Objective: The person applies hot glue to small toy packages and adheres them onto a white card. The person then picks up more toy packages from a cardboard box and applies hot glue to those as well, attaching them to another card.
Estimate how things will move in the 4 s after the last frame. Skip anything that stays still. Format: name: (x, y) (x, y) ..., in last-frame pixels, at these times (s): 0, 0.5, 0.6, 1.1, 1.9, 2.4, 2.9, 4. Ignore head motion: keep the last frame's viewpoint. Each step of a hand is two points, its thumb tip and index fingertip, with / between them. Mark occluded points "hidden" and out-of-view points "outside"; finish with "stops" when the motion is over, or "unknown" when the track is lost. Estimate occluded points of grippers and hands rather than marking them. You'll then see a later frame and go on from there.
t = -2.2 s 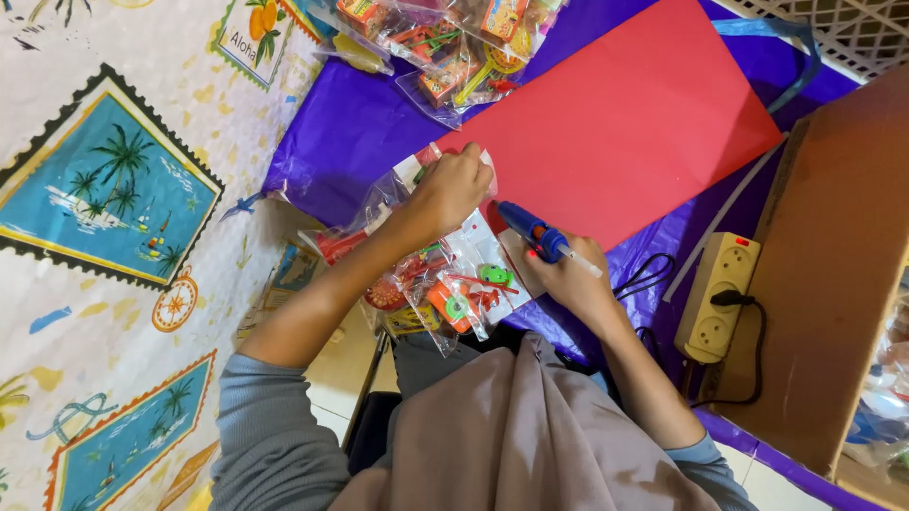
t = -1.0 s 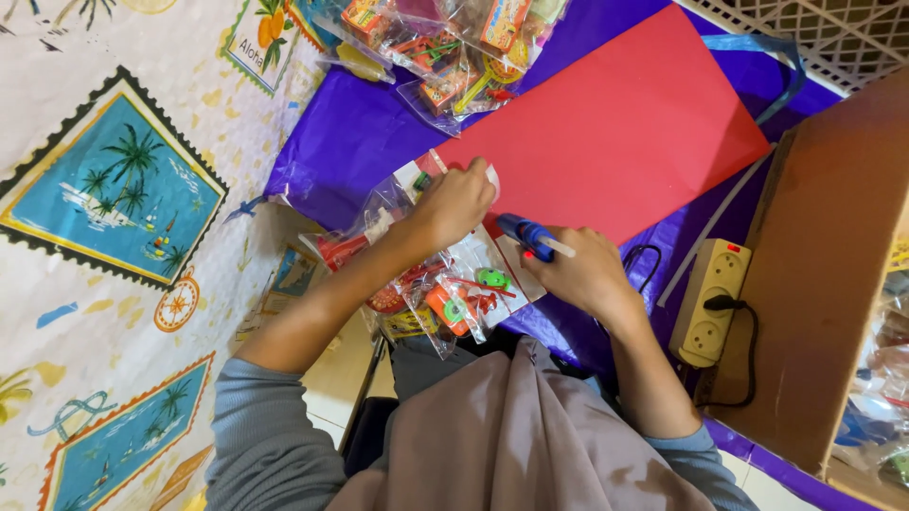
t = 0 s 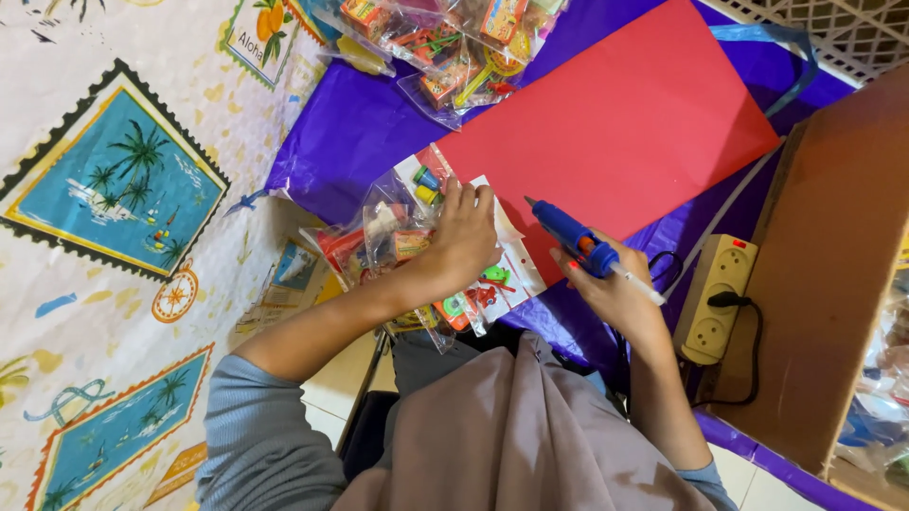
blue hot glue gun: (575, 237) (587, 237) (584, 237) (553, 247) (537, 238) (538, 238) (537, 238) (578, 258)
left hand: (499, 248)/(483, 211) (494, 236)/(491, 206) (496, 231)/(492, 209) (496, 201)/(484, 210) (497, 197)/(484, 207) (497, 198)/(485, 209) (496, 199)/(485, 208) (495, 235)/(488, 213)
right hand: (561, 260)/(567, 256) (571, 254)/(582, 249) (571, 258)/(580, 251) (539, 262)/(555, 250) (526, 260)/(547, 249) (527, 260)/(543, 248) (530, 261)/(549, 254) (562, 281)/(580, 268)

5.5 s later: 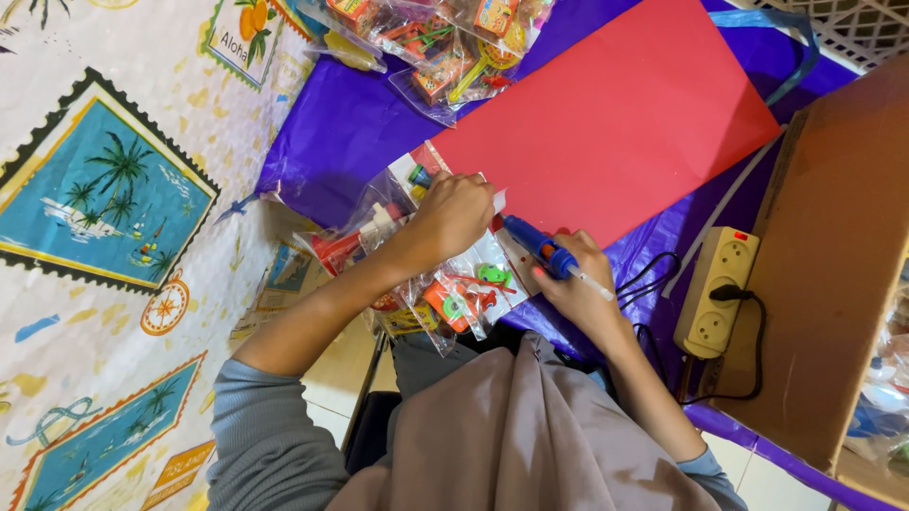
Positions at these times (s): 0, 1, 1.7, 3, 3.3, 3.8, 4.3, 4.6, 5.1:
blue hot glue gun: (540, 247) (539, 249) (530, 252) (595, 254) (609, 242) (592, 256) (556, 253) (551, 251) (548, 255)
left hand: (486, 204)/(482, 208) (490, 203)/(487, 208) (490, 203)/(486, 207) (501, 241)/(497, 220) (500, 247)/(500, 220) (504, 226)/(491, 230) (500, 214)/(494, 216) stops
right hand: (533, 270)/(547, 254) (528, 271)/(545, 263) (529, 283)/(544, 262) (579, 278)/(590, 263) (574, 257)/(589, 262) (562, 273)/(570, 269) (546, 274)/(554, 262) (542, 273)/(550, 255) (543, 278)/(557, 274)

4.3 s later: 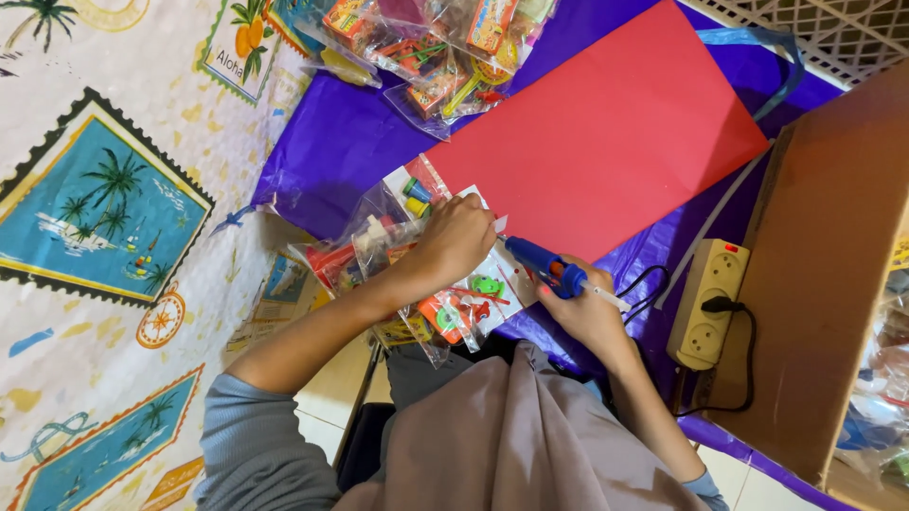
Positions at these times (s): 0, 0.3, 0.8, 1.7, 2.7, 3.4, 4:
blue hot glue gun: (545, 265) (540, 264) (538, 267) (563, 280) (574, 281) (549, 279) (538, 277)
left hand: (490, 227)/(485, 229) (490, 227)/(486, 228) (490, 228)/(486, 229) (488, 251)/(487, 249) (484, 251)/(487, 244) (488, 243)/(484, 240) (489, 242)/(484, 237)
right hand: (537, 286)/(544, 275) (532, 285)/(540, 267) (533, 291)/(547, 286) (553, 300)/(559, 287) (565, 302)/(570, 293) (538, 299)/(547, 288) (529, 297)/(547, 294)

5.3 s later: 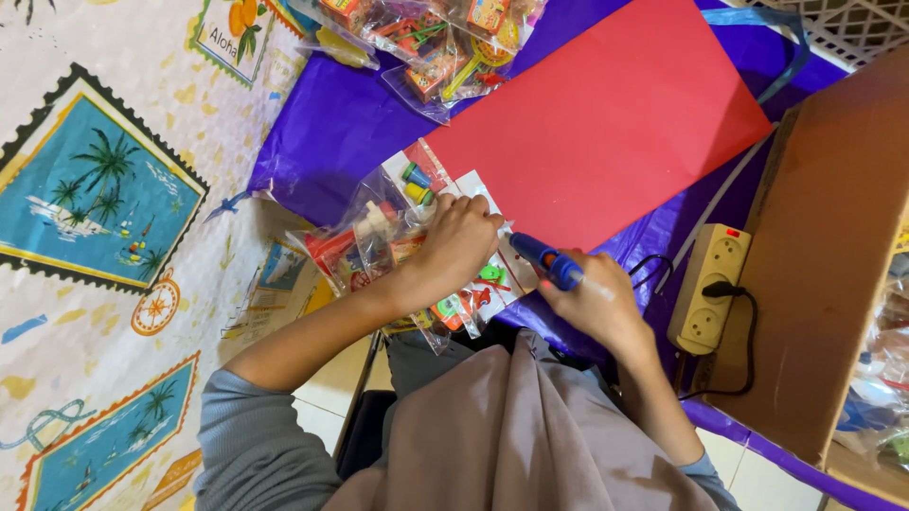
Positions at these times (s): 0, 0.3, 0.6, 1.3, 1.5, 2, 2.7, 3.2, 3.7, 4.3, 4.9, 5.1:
blue hot glue gun: (547, 261) (549, 254) (546, 255) (585, 267) (585, 268) (577, 272) (559, 270) (582, 262) (594, 230) (609, 216) (618, 242) (618, 242)
left hand: (493, 232)/(495, 227) (491, 238)/(497, 232) (492, 240)/(500, 233) (492, 242)/(497, 236) (493, 247)/(503, 232) (494, 240)/(505, 223) (496, 241)/(503, 237) (499, 257)/(500, 253) (497, 261)/(507, 246) (491, 213)/(487, 197) (493, 234)/(495, 210) (491, 223)/(493, 209)
right hand: (539, 285)/(556, 277) (543, 282)/(563, 279) (538, 282)/(552, 271) (578, 295)/(586, 273) (571, 292)/(585, 281) (563, 292)/(578, 278) (543, 286)/(562, 277) (566, 281)/(586, 280) (592, 269)/(611, 240) (582, 258)/(585, 230) (522, 281)/(506, 240) (527, 278)/(508, 241)

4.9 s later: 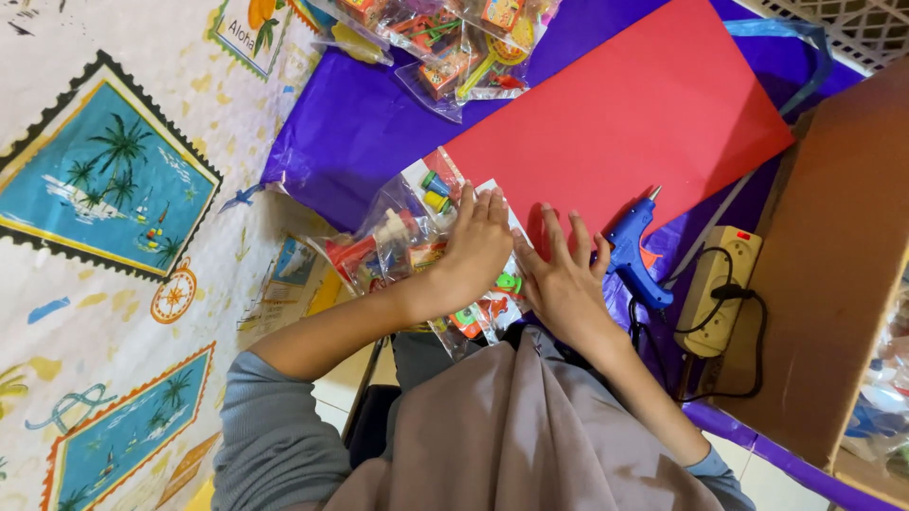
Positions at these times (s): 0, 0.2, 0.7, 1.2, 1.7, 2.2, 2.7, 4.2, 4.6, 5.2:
toy packet with yellow camera: hidden hidden hidden hidden hidden hidden hidden (897, 266) (897, 266) outside
left hand: (503, 231)/(506, 208) (502, 221)/(504, 206) (497, 217)/(503, 202) (500, 245)/(498, 227) (499, 239)/(504, 224) (507, 234)/(510, 227) (504, 218)/(499, 216) (865, 339)/outside (816, 392)/(886, 351) (790, 387)/(851, 343)
right hand: (531, 280)/(516, 238) (537, 276)/(519, 239) (528, 275)/(523, 238) (540, 275)/(527, 244) (526, 278)/(520, 247) (537, 272)/(527, 249) (530, 286)/(522, 251) outside (830, 372)/(816, 331) outside

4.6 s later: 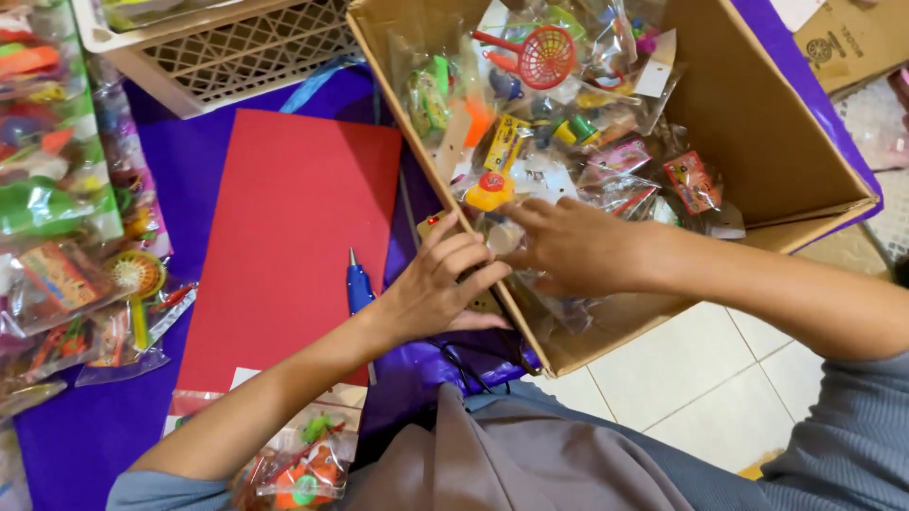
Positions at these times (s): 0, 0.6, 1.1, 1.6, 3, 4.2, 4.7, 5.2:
toy packet with red strainer: (541, 58) (541, 58) (541, 58) (541, 58) (517, 78) (535, 259) stops
toy packet with green trumpet: hidden hidden hidden hidden (564, 35) (570, 106) (568, 120) (568, 120)
toy packet with yellow camera: (494, 177) (531, 148) (512, 177) (512, 177) (512, 177) hidden hidden hidden
right hand: (536, 279)/(505, 260) (561, 193)/(552, 191) (587, 188)/(588, 186) (618, 213)/(593, 198) (530, 122)/(531, 70) (580, 160)/(583, 154) (602, 233)/(588, 207) (688, 174)/(674, 143)

